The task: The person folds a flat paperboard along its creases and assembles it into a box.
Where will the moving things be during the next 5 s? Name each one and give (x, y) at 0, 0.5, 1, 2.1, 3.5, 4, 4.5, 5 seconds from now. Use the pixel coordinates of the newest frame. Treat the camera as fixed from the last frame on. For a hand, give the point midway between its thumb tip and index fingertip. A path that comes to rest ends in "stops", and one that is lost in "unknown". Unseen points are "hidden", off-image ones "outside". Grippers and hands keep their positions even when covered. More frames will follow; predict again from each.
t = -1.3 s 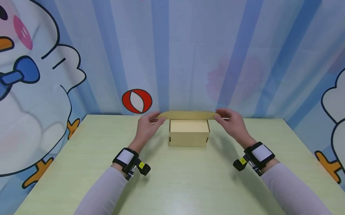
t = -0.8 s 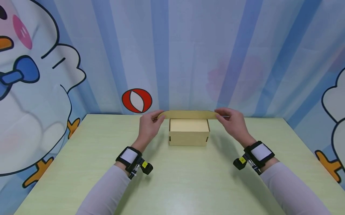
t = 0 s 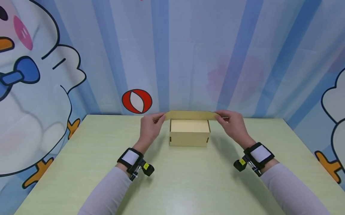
left hand: (167, 114) (169, 115) (170, 116) stops

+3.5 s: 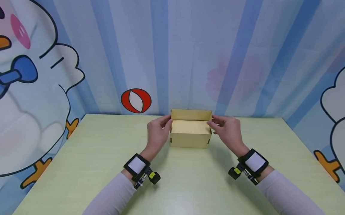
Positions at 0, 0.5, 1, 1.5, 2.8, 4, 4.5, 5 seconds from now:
left hand: (172, 116) (172, 117) (172, 117) (172, 116) (172, 118) (173, 126) (173, 128) (173, 129)
right hand: (206, 118) (206, 118) (206, 117) (206, 118) (207, 121) (206, 125) (207, 127) (207, 128)

